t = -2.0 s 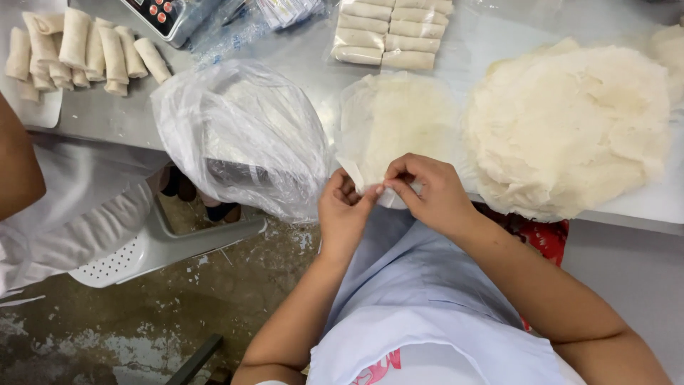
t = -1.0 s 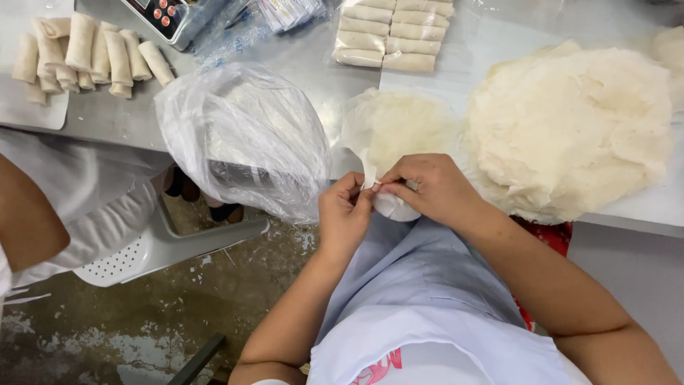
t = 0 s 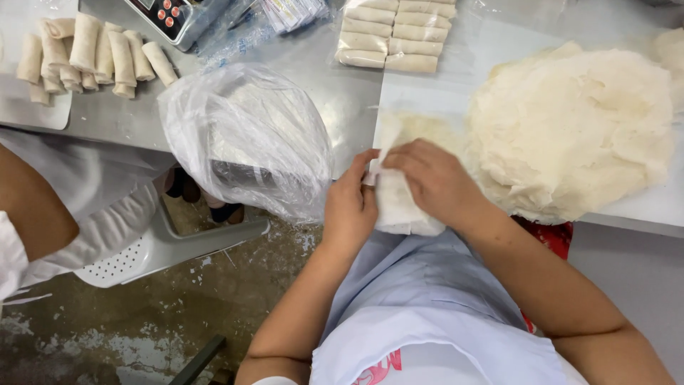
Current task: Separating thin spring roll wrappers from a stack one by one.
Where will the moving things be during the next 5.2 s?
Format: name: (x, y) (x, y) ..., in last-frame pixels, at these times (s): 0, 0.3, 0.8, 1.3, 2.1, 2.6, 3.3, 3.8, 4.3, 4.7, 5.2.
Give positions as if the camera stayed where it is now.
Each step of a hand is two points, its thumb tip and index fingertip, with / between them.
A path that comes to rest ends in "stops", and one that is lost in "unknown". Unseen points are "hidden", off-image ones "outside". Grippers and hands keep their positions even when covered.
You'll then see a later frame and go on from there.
thin spring roll wrapper: (409, 176) (412, 175) (414, 188) (413, 168) (433, 162) (484, 151) (637, 114) hidden hidden hidden hidden
thin spring roll wrapper: hidden hidden hidden hidden hidden hidden (413, 123) (387, 139) (388, 153) (404, 170) (411, 170)
left hand: (367, 184)/(374, 153) (372, 182)/(382, 157) (376, 163)/(386, 147) (369, 152)/(386, 151) (388, 159)/(401, 160) (353, 147)/(363, 132) (414, 179)/(433, 160) (395, 214)/(413, 207) (390, 191)/(348, 157) (369, 179)/(356, 137) (369, 163)/(380, 139)
right hand: (398, 162)/(384, 164) (394, 167)/(406, 166) (404, 156)/(403, 150) (421, 141)/(433, 142) (419, 157)/(448, 145) (562, 115)/(579, 140) (578, 119)/(602, 94) (391, 152)/(386, 155) (378, 176)/(380, 174) (395, 154)/(409, 145) (408, 157)/(411, 131)

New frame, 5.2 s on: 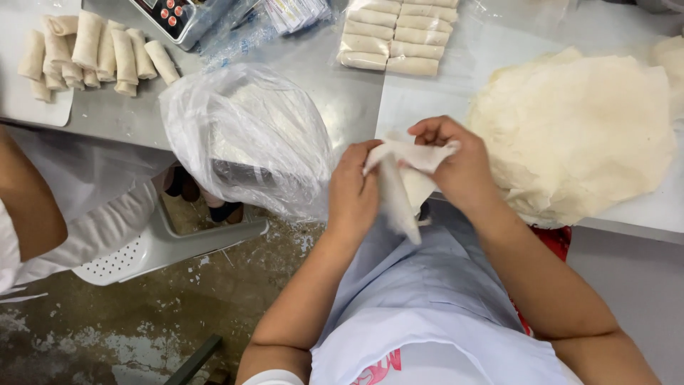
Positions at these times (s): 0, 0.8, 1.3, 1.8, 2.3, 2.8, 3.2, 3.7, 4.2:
thin spring roll wrapper: (411, 171) (443, 161) (617, 136) (621, 153) hidden hidden hidden hidden hidden
thin spring roll wrapper: hidden (376, 166) (339, 174) (342, 185) (332, 203) (240, 222) (211, 234) (470, 191) (561, 152)
large pile of spring roll wrappers: (570, 135) (570, 135) (570, 135) (570, 135) (580, 139) (574, 122) (360, 105) (342, 108) (342, 108)
left hand: (370, 163)/(382, 140) (389, 157)/(380, 148) (316, 132)/(334, 136) (336, 147)/(347, 139) (320, 177)/(328, 160) (208, 209)/(216, 171) (174, 229)/(173, 184) (464, 198)/(463, 167) (472, 146)/(512, 143)
right hand: (409, 158)/(412, 132) (443, 142)/(471, 133) (640, 106)/(635, 96) outside/(669, 178) (643, 140)/(656, 135) (638, 148)/(631, 70) (393, 129)/(388, 96) (515, 199)/(506, 181) (576, 194)/(575, 192)

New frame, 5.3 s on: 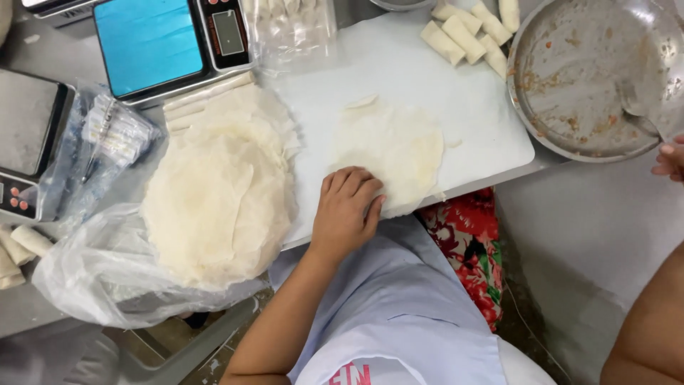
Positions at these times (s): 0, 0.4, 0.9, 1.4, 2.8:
metal fork: (644, 121) outside (681, 159) (661, 126) (580, 112)
white perforated plastic stool: hidden hidden (353, 261) (429, 258) (429, 258)
left hand: (381, 196)/(380, 186) (385, 191)/(402, 182) (332, 283)/(322, 279) (505, 166)/(497, 140) (568, 142)/(543, 116)
right hand: (651, 141)/(656, 137) outside (681, 170)/(665, 161) outside/(680, 136) (611, 135)/(596, 123)

